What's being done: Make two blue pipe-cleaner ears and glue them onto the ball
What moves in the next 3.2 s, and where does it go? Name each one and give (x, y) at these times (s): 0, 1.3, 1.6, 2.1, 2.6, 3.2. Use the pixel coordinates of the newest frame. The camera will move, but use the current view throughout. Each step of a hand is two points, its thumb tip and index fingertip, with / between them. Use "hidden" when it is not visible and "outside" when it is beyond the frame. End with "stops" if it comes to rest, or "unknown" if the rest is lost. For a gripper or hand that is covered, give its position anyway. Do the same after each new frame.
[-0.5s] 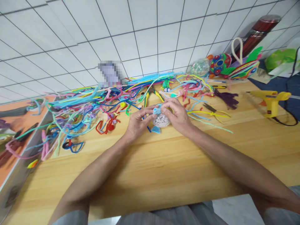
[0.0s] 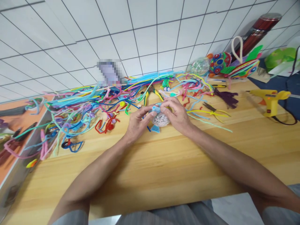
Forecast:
clear stuffed ball wrapped in blue and yellow pipe cleaners: (161, 119) (156, 115) (152, 111) (153, 112) stops
left hand: (156, 113)/(157, 109) (161, 123)/(154, 102) (156, 117)/(150, 104) (158, 121)/(151, 104) (158, 123)/(151, 103) (148, 123)/(142, 132)
right hand: (160, 108)/(161, 111) (162, 108)/(159, 105) (156, 117)/(158, 102) (163, 111)/(164, 101) (242, 111)/(246, 112) (186, 135)/(186, 134)

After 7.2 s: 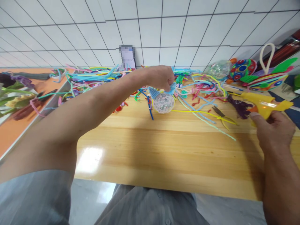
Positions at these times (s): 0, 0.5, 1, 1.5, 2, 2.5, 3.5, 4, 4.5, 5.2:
blue triangular pipe-cleaner ear: (171, 89) (173, 89) (173, 90) (173, 91) (184, 76) (162, 116) (160, 121) stops
yellow hot glue gun: (264, 104) (264, 105) (265, 105) (267, 104) (292, 108) (217, 124) (191, 126) stops
left hand: (168, 89)/(167, 85) (174, 88)/(171, 87) (167, 90)/(169, 86) (170, 93)/(168, 91) (177, 81)/(176, 81) (165, 120)/(158, 120) (163, 123)/(159, 123) stops
right hand: (249, 114)/(257, 120) (249, 116)/(259, 119) (249, 116)/(260, 120) (251, 116)/(260, 118) (260, 111)/(264, 113) (202, 126)/(203, 122) (186, 131)/(187, 129) stops

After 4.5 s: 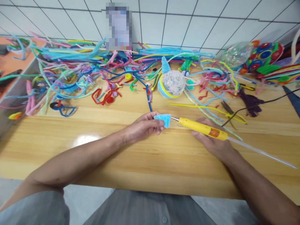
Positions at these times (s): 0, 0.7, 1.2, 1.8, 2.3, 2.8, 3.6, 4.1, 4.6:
yellow hot glue gun: (202, 129) (203, 128) (203, 129) (201, 131) (200, 131) (199, 132) (206, 131) outside outside
right hand: (191, 130)/(194, 130) (192, 130)/(194, 129) (191, 130)/(194, 130) (189, 132)/(193, 132) (189, 133)/(193, 133) (189, 133)/(193, 134) (192, 134)/(195, 133) (294, 117)/(290, 119) (284, 132)/(291, 138)

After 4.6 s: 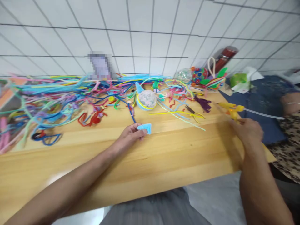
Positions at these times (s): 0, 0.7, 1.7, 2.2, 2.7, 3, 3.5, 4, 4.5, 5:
clear stuffed ball wrapped in blue and yellow pipe cleaners: (146, 100) (146, 100) (142, 105) stops
blue triangular pipe-cleaner ear: (146, 128) (150, 133) (159, 93) (152, 94) (151, 94) stops
left hand: (148, 132)/(143, 133) (150, 136)/(150, 137) (142, 110)/(139, 102) (142, 114)/(142, 104) (144, 114)/(138, 103) (145, 113)/(130, 96) (145, 113)/(137, 99) stops
right hand: (226, 119)/(231, 122) (153, 134)/(152, 133) (158, 92)/(164, 93) (151, 94)/(156, 94) (150, 93)/(155, 94) (149, 93)/(154, 94) (151, 94)/(155, 94) (151, 95)/(155, 95) stops

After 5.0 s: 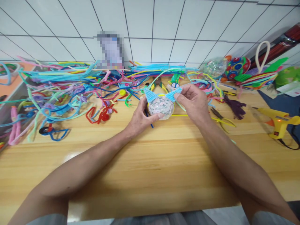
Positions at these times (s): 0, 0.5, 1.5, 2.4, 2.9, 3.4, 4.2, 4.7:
clear stuffed ball wrapped in blue and yellow pipe cleaners: (161, 108) (161, 108) (161, 109) (169, 118) (172, 119) (171, 124) (174, 127) (172, 128)
blue triangular pipe-cleaner ear: (173, 95) (172, 95) (173, 97) (190, 126) (190, 118) (176, 113) stops
left hand: (163, 117)/(154, 97) (164, 117)/(155, 98) (164, 118)/(155, 99) (169, 134)/(164, 112) (160, 128)/(172, 111) (164, 108)/(164, 110) (173, 118)/(171, 117) (171, 118)/(171, 119)
right hand: (172, 93)/(178, 96) (172, 95)/(178, 96) (169, 98)/(176, 99) (177, 130)/(183, 110) (181, 128)/(181, 111) (178, 128)/(179, 115) (186, 119)/(183, 118) (183, 117)/(182, 121)

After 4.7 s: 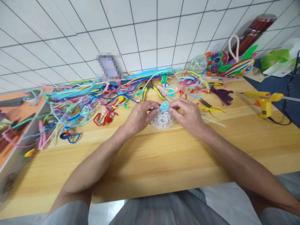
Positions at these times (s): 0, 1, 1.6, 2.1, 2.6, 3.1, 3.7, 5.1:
left hand: (159, 110)/(160, 111) (160, 112)/(161, 114) (159, 112)/(161, 115) (161, 114)/(162, 116) (160, 113)/(162, 115) (160, 113)/(161, 115) (165, 110)/(163, 115) (162, 114)/(161, 114)
right hand: (170, 108)/(169, 111) (171, 110)/(172, 114) (171, 112)/(172, 115) (169, 108)/(170, 112) (169, 112)/(170, 113) stops

